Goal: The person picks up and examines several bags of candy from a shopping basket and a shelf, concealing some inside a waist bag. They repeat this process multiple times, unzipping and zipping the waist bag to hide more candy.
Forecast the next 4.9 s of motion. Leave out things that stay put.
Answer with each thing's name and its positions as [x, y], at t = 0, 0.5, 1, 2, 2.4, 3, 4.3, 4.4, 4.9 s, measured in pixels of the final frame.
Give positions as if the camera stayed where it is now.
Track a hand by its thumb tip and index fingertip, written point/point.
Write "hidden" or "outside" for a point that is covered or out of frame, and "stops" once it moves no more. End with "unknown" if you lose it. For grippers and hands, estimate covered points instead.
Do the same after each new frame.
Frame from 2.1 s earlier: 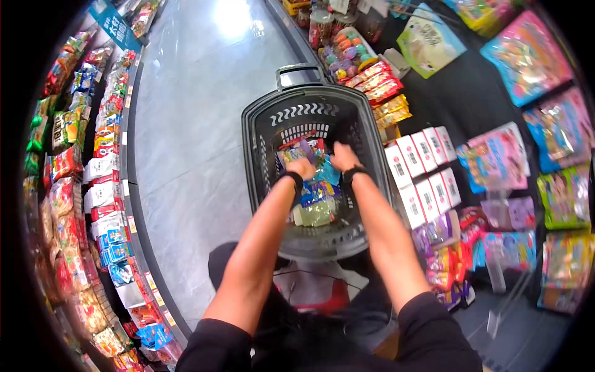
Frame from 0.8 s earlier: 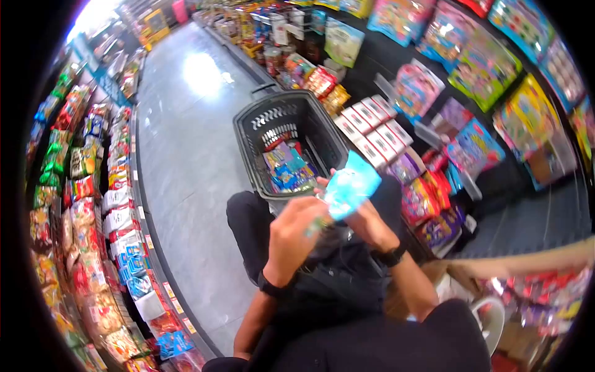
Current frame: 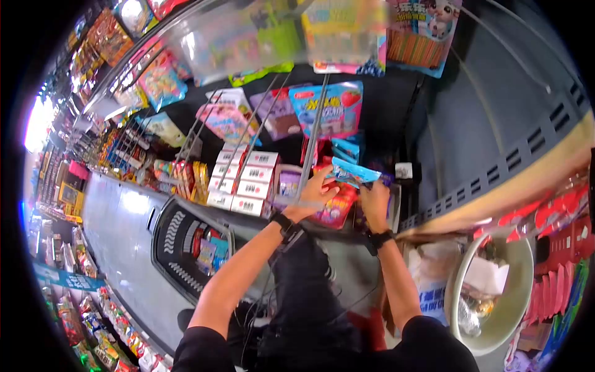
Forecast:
light blue candy bag: [353, 173] [349, 154] stops
dark purple candy bag: [222, 262] [222, 262] [222, 262] [222, 262] [231, 253] [210, 261] [283, 316] [290, 300] [368, 214]
left hand: [334, 191]/[331, 170] [334, 162]/[331, 148] [239, 249]/[243, 238] [149, 260]/[154, 256] [229, 257]/[228, 256] [222, 264]/[216, 262] [256, 310]/[254, 300] [272, 296]/[272, 281] [358, 221]/[353, 210]
right hand: [359, 183]/[364, 178] [352, 163]/[359, 160] [263, 299]/[259, 278] [154, 248]/[157, 250] [234, 247]/[240, 241] [204, 248]/[207, 249] [293, 323]/[286, 322] [305, 305]/[299, 301] [375, 216]/[377, 208]

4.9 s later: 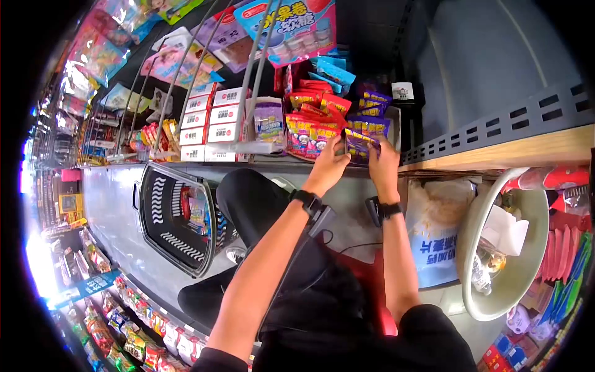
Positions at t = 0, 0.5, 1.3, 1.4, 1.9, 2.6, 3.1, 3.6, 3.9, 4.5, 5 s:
lilac Alpenliebe candy bag: [196, 210] [196, 210] [196, 210] [196, 210] [196, 210] [197, 212] [169, 214] [143, 292] [160, 323] outside [161, 321]
left hand: [349, 155]/[341, 141] [259, 222]/[261, 210] [246, 298]/[237, 284] [246, 303]/[236, 290] [157, 280]/[154, 272] [200, 210]/[201, 214] [179, 221]/[170, 226] [159, 302]/[156, 295] [174, 338]/[171, 329] [192, 365]/[181, 365] [175, 340]/[171, 328]
right hand: [370, 147]/[372, 137] [341, 202]/[343, 193] [251, 294]/[256, 288] [253, 295]/[258, 289] [135, 273]/[138, 265] [196, 201]/[199, 195] [168, 214]/[169, 211] [123, 280]/[122, 274] [170, 325]/[166, 314] [191, 362]/[181, 365] [176, 324]/[172, 314]

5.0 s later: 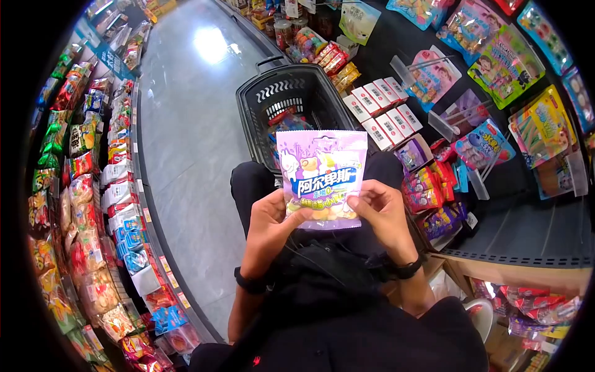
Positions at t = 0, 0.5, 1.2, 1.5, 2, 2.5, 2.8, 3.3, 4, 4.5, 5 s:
lilac Alpenliebe candy bag: [322, 179] [333, 174] [337, 174] [337, 175] [337, 174] [336, 177] [349, 230] [470, 228] [462, 225] [477, 184] [464, 183]
right hand: [349, 201]/[347, 190] [357, 196]/[359, 193] [360, 196]/[358, 191] [360, 196]/[357, 191] [360, 195]/[356, 191] [358, 201]/[356, 195] [367, 214]/[367, 202] [437, 238]/[443, 229] [449, 231]/[450, 232] [473, 189]/[473, 190] [459, 189]/[460, 191]

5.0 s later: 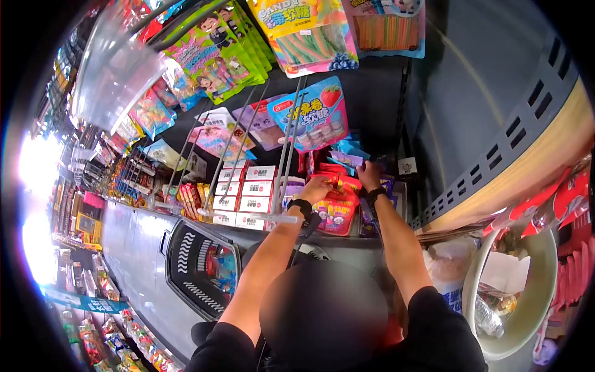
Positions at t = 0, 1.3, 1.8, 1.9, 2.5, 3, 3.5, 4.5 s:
lilac Alpenliebe candy bag: [347, 161] hidden hidden hidden hidden [274, 237] stops
left hand: [331, 188]/[330, 180] [272, 353]/[270, 344] unknown
right hand: [356, 166]/[362, 164] [306, 326]/[309, 317] unknown

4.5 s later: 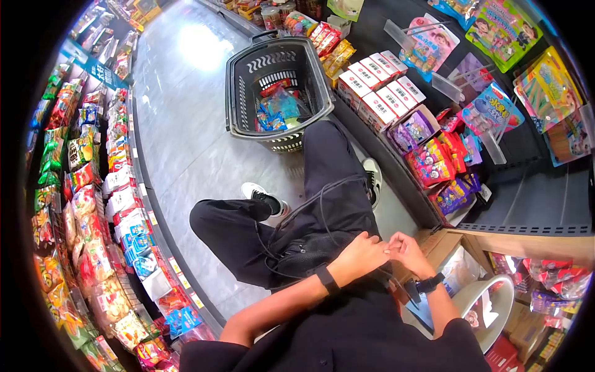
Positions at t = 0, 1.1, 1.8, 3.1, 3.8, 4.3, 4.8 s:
red candy bag: hidden hidden hidden hidden hidden [343, 177] [317, 179]
left hand: [378, 260]/[378, 257] [343, 232]/[335, 226] [337, 203]/[336, 208] [335, 201]/[335, 204] [333, 206]/[331, 205] [331, 220]/[323, 214] [289, 189]/[281, 179]
right hand: [385, 254]/[391, 245] [336, 225]/[329, 220] unknown

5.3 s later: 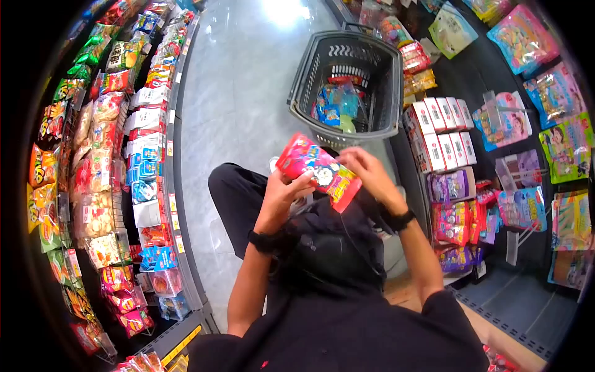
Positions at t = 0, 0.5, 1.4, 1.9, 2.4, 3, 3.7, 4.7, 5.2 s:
red candy bag: [319, 172] [331, 170] [445, 217] [453, 219] [459, 220] stops
blue candy bag with white cartoon: [327, 113] [327, 113] [327, 113] [327, 113] [327, 113] [327, 113] [325, 97] [374, 119] [438, 260]
left hand: [312, 175]/[310, 164] [327, 178]/[326, 170] [440, 232]/[446, 216] [448, 218]/[446, 209] [306, 89]/[303, 79] [328, 89]/[323, 98] [322, 108]/[316, 118] [350, 152]/[346, 121] [430, 255]/[430, 246]
right hand: [344, 159]/[341, 154] [372, 167]/[370, 158] [459, 217]/[466, 214] [470, 230]/[478, 227] [430, 163]/[430, 158] [358, 97]/[358, 94] [323, 106]/[326, 102] [396, 135]/[423, 62] [444, 272]/[438, 267]

